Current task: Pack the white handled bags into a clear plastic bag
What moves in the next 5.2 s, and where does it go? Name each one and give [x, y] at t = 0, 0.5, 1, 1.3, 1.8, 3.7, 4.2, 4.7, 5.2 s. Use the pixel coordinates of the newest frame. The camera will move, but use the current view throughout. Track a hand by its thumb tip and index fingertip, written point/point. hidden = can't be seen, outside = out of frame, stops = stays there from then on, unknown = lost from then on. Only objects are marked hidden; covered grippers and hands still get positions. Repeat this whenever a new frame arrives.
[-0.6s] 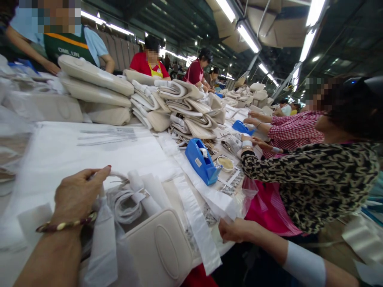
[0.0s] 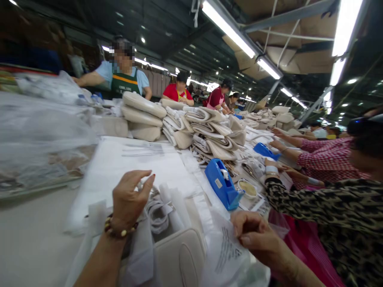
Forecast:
white handbag with wrapped handles: [160, 243] [137, 245] [137, 245] [137, 245] [142, 242] [169, 212] [167, 217] [160, 204] [161, 190]
clear plastic bag: [230, 255] [169, 209] [167, 221] [181, 246] [145, 278] hidden hidden hidden hidden
left hand: [153, 177]/[152, 174] [177, 204]/[179, 186] [175, 220]/[179, 194] [150, 189]/[161, 184] [139, 186]/[151, 178] [150, 187]/[150, 187] [149, 186]/[150, 185] [150, 186]/[150, 179] unknown
right hand: [244, 244]/[239, 237] [189, 207]/[188, 187] [170, 210]/[174, 200] [190, 211]/[194, 212] outside [240, 200]/[235, 193] [248, 183]/[245, 183] [173, 186]/[165, 189] [172, 196]/[166, 194]

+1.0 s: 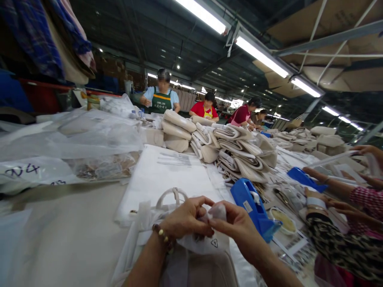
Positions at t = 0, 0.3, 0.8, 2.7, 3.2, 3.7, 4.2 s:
white handbag with wrapped handles: [187, 254] [187, 254] [186, 248] [200, 225] [200, 230] [194, 214] [192, 201]
clear plastic bag: [206, 234] [222, 265] outside hidden hidden hidden hidden
left hand: [216, 235]/[215, 209] [193, 198]/[200, 195] [178, 193]/[188, 188] [183, 196]/[181, 196] [182, 195]/[181, 194] [183, 195]/[182, 188] unknown
right hand: [213, 223]/[212, 215] [231, 230]/[232, 232] outside [281, 233]/[274, 222] [286, 214]/[281, 214] [202, 199]/[195, 201] [199, 210]/[193, 206]

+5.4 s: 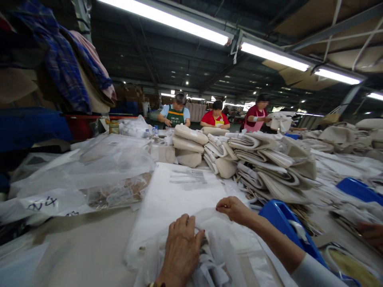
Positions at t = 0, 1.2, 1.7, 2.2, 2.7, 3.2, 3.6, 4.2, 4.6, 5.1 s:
white handbag with wrapped handles: [206, 267] outside stops
clear plastic bag: [218, 251] [204, 269] [200, 259] [197, 262] [193, 248] [197, 265] [194, 267] [186, 240] [184, 241] [182, 250]
left hand: [197, 230]/[197, 220] [187, 214]/[192, 208] [182, 216]/[186, 222] [183, 214]/[188, 219] [182, 214]/[187, 219] [176, 211]/[181, 211] [172, 210]/[175, 211] [151, 204]/[157, 208] [144, 208]/[145, 214] [125, 215]/[133, 212]
right hand: [218, 210]/[216, 216] [211, 217]/[214, 214] [211, 220]/[210, 218] [209, 209]/[204, 208] [207, 209]/[204, 213] [211, 212]/[205, 210] [213, 212]/[207, 212] [217, 210]/[212, 212] [218, 210]/[212, 211] [220, 208]/[215, 209]

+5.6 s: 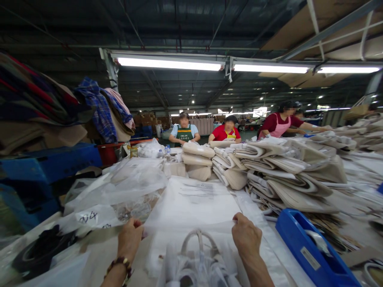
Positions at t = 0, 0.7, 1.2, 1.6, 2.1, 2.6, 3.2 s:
white handbag with wrapped handles: [200, 269] [200, 269] [200, 269] [200, 269] [200, 269] [189, 283] [190, 247]
clear plastic bag: [194, 259] [199, 279] [204, 279] [196, 271] [202, 279] [204, 285] [202, 271]
left hand: [141, 229]/[142, 228] [145, 224]/[146, 228] [156, 233]/[157, 245] [155, 233]/[157, 247] [154, 238]/[157, 249] [156, 241]/[158, 262] [155, 248]/[160, 271]
right hand: [242, 224]/[233, 221] [234, 211]/[237, 212] [230, 210]/[236, 218] unknown

